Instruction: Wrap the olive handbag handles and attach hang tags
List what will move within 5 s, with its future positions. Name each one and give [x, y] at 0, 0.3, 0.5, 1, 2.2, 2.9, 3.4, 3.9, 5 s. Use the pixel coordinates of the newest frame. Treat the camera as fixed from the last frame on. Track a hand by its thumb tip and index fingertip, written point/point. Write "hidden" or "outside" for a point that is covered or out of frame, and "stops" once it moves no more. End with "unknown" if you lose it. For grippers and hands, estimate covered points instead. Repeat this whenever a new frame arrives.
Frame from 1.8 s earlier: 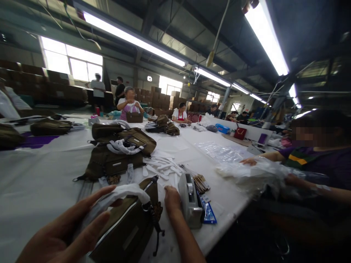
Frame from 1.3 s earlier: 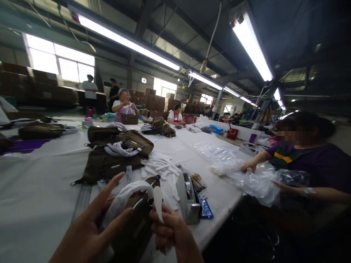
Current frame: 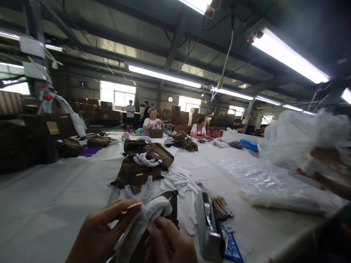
olive handbag with wrapped handles: [151, 234] [143, 245] [141, 251] [142, 260] [138, 257] hidden hidden [116, 259] [118, 255]
white serrated strip: [154, 212] [157, 242] [150, 230] [138, 222] [151, 221] hidden hidden outside outside
left hand: [142, 210]/[141, 208] [141, 210]/[142, 209] [140, 208]/[141, 205] [137, 221]/[143, 210] [128, 196]/[135, 186] unknown
right hand: [148, 230]/[146, 230] [161, 258]/[153, 220] [151, 231]/[146, 224] [145, 212]/[139, 229] [162, 232]/[152, 228] outside [217, 245]/[212, 240] [198, 245]/[193, 246] outside/[221, 252]

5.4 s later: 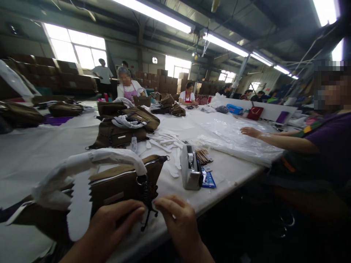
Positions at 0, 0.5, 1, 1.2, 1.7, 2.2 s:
olive handbag with wrapped handles: [96, 197] [99, 193] [111, 183] [100, 190] [99, 192] [97, 193]
left hand: [144, 208]/[145, 210] [145, 195]/[139, 180] [137, 192]/[136, 176] [138, 197]/[135, 184] [139, 201]/[138, 188] [141, 200]/[138, 190]
right hand: [160, 203]/[154, 201] [155, 194]/[151, 198] [159, 193]/[156, 194] [158, 191]/[157, 194] [165, 184]/[161, 187] [159, 183]/[154, 185]

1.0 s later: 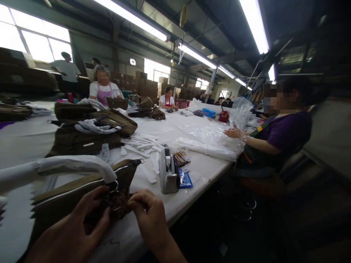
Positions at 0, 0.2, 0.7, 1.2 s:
olive handbag with wrapped handles: [66, 203] [48, 214] [45, 217] [43, 219]
left hand: [104, 207]/[103, 188] [104, 213]/[102, 198] [106, 218]/[106, 202] [108, 216]/[106, 204]
right hand: [130, 203]/[127, 205] [130, 201]/[128, 205] [138, 192]/[134, 196] [132, 192]/[126, 196]

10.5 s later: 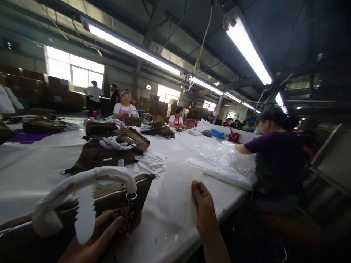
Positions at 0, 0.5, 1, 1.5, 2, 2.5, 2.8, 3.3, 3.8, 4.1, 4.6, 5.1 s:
olive handbag with wrapped handles: [85, 216] [76, 229] [78, 226] [75, 232] [73, 232] [64, 238] stops
white tissue paper sheet: [178, 194] outside outside outside [132, 237] [124, 244] [133, 249] [132, 256] [127, 233] [122, 234] [120, 231] [110, 262]
left hand: [124, 215]/[125, 212] [134, 214]/[134, 212] [134, 211]/[130, 205] [129, 215]/[132, 219] [139, 222]/[138, 229] [93, 256]/[91, 251] [131, 220]/[131, 213] [130, 222]/[128, 207] [121, 223]/[123, 206] [117, 224]/[117, 205] [118, 238]/[121, 223] [105, 241]/[110, 228]
right hand: [191, 183]/[190, 185] [151, 233]/[150, 235] outside/[160, 251] [149, 229]/[141, 227] [139, 208]/[131, 210] [136, 214]/[130, 206] [132, 216]/[129, 208] [145, 208]/[138, 203] [130, 216]/[133, 230] [126, 216]/[131, 231] [129, 216]/[129, 234] [133, 212]/[132, 231]

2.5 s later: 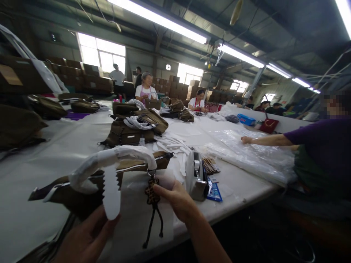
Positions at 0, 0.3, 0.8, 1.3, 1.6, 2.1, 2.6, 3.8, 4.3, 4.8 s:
white tissue paper sheet: [144, 208] [151, 214] [151, 219] [146, 200] [142, 200] [141, 198] [133, 219] hidden [135, 217] [133, 216]
left hand: [120, 211]/[120, 206] [150, 191]/[151, 185] [149, 192]/[147, 179] [142, 191]/[144, 178] [137, 192]/[138, 176] [138, 203]/[141, 191] [129, 202]/[132, 193] unknown
right hand: [154, 187]/[149, 179] [151, 188]/[149, 180] [163, 183]/[156, 178] [149, 188]/[152, 199] [145, 186]/[150, 199] [148, 187]/[149, 201] [152, 184]/[151, 199] [174, 176]/[169, 177] [203, 170]/[198, 174] [198, 193]/[198, 194]

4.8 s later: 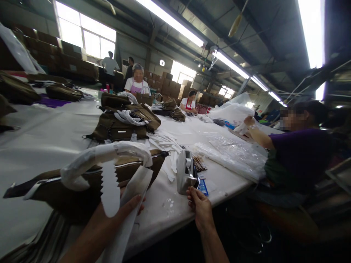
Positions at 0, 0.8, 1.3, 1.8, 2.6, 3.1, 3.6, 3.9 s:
left hand: [141, 193]/[139, 194] [143, 193]/[140, 193] [142, 196]/[139, 202] [139, 193]/[141, 197] [148, 192]/[143, 192] [134, 217]/[134, 207] [133, 215]/[131, 207] [132, 213]/[131, 206]
right hand: [190, 188]/[188, 189] [144, 173]/[145, 184] [147, 176]/[150, 192] [156, 180]/[145, 186] [130, 230]/[127, 230] [144, 214]/[143, 214] [199, 165]/[190, 170] [196, 181]/[193, 180]

